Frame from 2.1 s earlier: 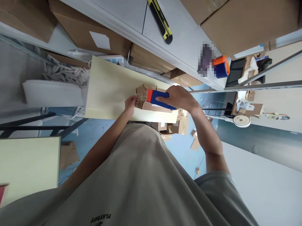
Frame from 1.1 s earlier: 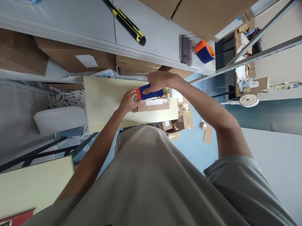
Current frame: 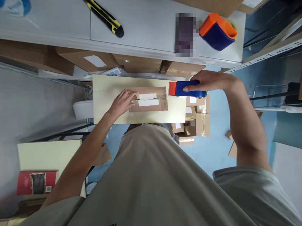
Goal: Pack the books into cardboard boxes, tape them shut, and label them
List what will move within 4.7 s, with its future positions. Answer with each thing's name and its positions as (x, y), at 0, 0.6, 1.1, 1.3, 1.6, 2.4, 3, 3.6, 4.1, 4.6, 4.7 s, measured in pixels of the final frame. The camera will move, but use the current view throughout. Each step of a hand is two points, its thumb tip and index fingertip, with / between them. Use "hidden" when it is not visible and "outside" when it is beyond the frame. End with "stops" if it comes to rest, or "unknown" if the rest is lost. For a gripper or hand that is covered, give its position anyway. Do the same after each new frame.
blue and orange tape dispenser: (186, 89) (181, 96) (183, 95) (190, 94) (182, 98) (172, 94) (176, 106) (171, 112) (168, 129) (164, 139) (165, 140)
left hand: (137, 105)/(138, 95) (136, 104)/(134, 98) (139, 98)/(136, 95) (139, 99)/(137, 96) (138, 99)/(136, 96) (139, 100)/(131, 97) (138, 109)/(132, 105) (151, 116)/(144, 111) (156, 127)/(153, 121) (157, 141)/(159, 134) (157, 142)/(158, 140)
right hand: (182, 91)/(193, 91) (177, 98)/(183, 98) (182, 98)/(184, 98) (188, 96)/(191, 96) (179, 100)/(184, 97) (171, 94)/(171, 100) (177, 108)/(172, 111) (173, 114)/(168, 116) (168, 134)/(168, 130) (165, 145)/(167, 140) (165, 146)/(166, 141)

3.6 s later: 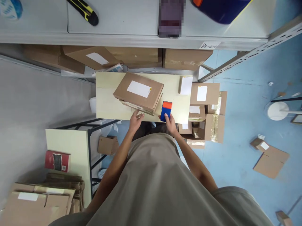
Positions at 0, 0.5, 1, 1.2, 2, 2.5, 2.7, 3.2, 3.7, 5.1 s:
small brown cardboard box: (139, 93) (137, 99) (137, 99) (137, 99) (137, 99) (137, 99) (137, 99) (139, 101) (141, 98) (141, 92)
blue and orange tape dispenser: (166, 111) (163, 126) (161, 135) (161, 136) (174, 124) (173, 117) (173, 119) (170, 121) (185, 111) (155, 115)
left hand: (144, 114)/(139, 108) (150, 126)/(148, 119) (146, 142)/(150, 135) (147, 143)/(149, 141) (141, 125)/(140, 122) (142, 116)/(141, 115) (141, 115)/(136, 111) (149, 114)/(140, 108) (150, 112)/(142, 108) (160, 87)/(149, 75)
right hand: (166, 114)/(163, 115) (161, 135)/(163, 131) (158, 147)/(162, 141) (158, 148)/(161, 142) (171, 137)/(176, 132) (168, 128)/(174, 124) (168, 129)/(173, 126) (170, 129)/(173, 123) (185, 116)/(187, 112) (162, 116)/(159, 114)

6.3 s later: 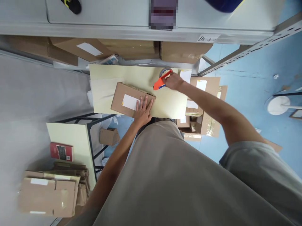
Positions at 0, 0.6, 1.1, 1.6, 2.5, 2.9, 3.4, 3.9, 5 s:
small brown cardboard box: (133, 102) (131, 102) (129, 105) (122, 114) (134, 103) (134, 103) (144, 100) (153, 100) (146, 89)
blue and orange tape dispenser: (162, 80) (159, 87) (155, 74) outside outside stops
left hand: (149, 115)/(152, 100) (149, 114)/(152, 99) (150, 109)/(148, 94) (121, 61)/(110, 29) (147, 111)/(139, 98) (134, 96)/(128, 89) (123, 90)/(126, 92) (136, 99)/(137, 103) (131, 104)/(133, 102)
right hand: (164, 83)/(164, 81) (162, 94)/(161, 93) (155, 79)/(162, 79) outside (157, 90)/(153, 97) (160, 87)/(158, 94) (166, 99)/(160, 97) (168, 97)/(171, 99) (168, 104)/(164, 96)

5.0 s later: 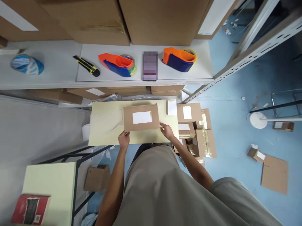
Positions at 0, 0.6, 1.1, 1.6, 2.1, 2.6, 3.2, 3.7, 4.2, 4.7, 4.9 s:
white adhesive label: hidden (171, 107) (173, 107) (173, 114) (167, 119) (157, 127) (129, 134) (101, 141) (103, 133) (107, 138) (112, 133)
label backing paper: hidden hidden hidden hidden hidden hidden hidden hidden (86, 128) (60, 125) hidden
left hand: (129, 132)/(130, 130) (145, 123)/(146, 116) (162, 122)/(162, 113) (170, 122)/(171, 114) (173, 120)/(174, 121) (147, 135)/(148, 133) (115, 143)/(120, 141) (95, 143)/(101, 143) (78, 129)/(79, 133) (59, 117)/(66, 123) (94, 125)/(100, 125)
right hand: (162, 128)/(157, 122) (169, 108)/(171, 99) (174, 108)/(171, 109) (175, 125)/(173, 127) unknown

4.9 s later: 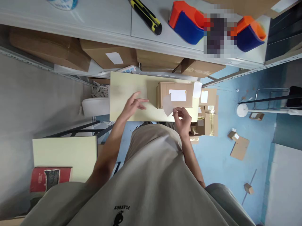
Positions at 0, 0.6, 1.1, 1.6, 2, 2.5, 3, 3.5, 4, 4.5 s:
white adhesive label: (168, 105) (175, 102) (183, 105) (180, 104) (177, 95) stops
left hand: (140, 96)/(140, 97) (171, 104)/(166, 105) (178, 110)/(169, 103) (171, 105)/(167, 106) (168, 94)/(167, 95) stops
right hand: (174, 109)/(173, 111) (177, 110)/(173, 110) (188, 105)/(185, 105) (197, 106)/(193, 108) (187, 93)/(186, 96) (185, 94)/(184, 97) (185, 93)/(184, 96) (185, 93)/(184, 96) (177, 100)/(173, 96) (171, 99)/(168, 92)

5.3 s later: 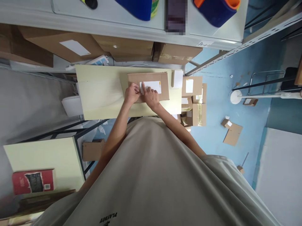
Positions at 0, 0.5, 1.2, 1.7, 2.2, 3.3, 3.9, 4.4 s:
small brown cardboard box: (148, 87) (150, 88) (146, 104) (153, 113) (195, 133) (184, 119) (186, 123) hidden
left hand: (144, 92)/(140, 89) (131, 102)/(131, 97) (129, 102)/(127, 98) (139, 111)/(138, 107) (185, 129)/(185, 126) unknown
right hand: (146, 93)/(142, 85) (170, 98)/(168, 95) (165, 103)/(164, 102) (169, 123)/(166, 122) (203, 142)/(200, 146) (184, 123)/(186, 119) (185, 121)/(185, 119) (113, 133)/(115, 126)

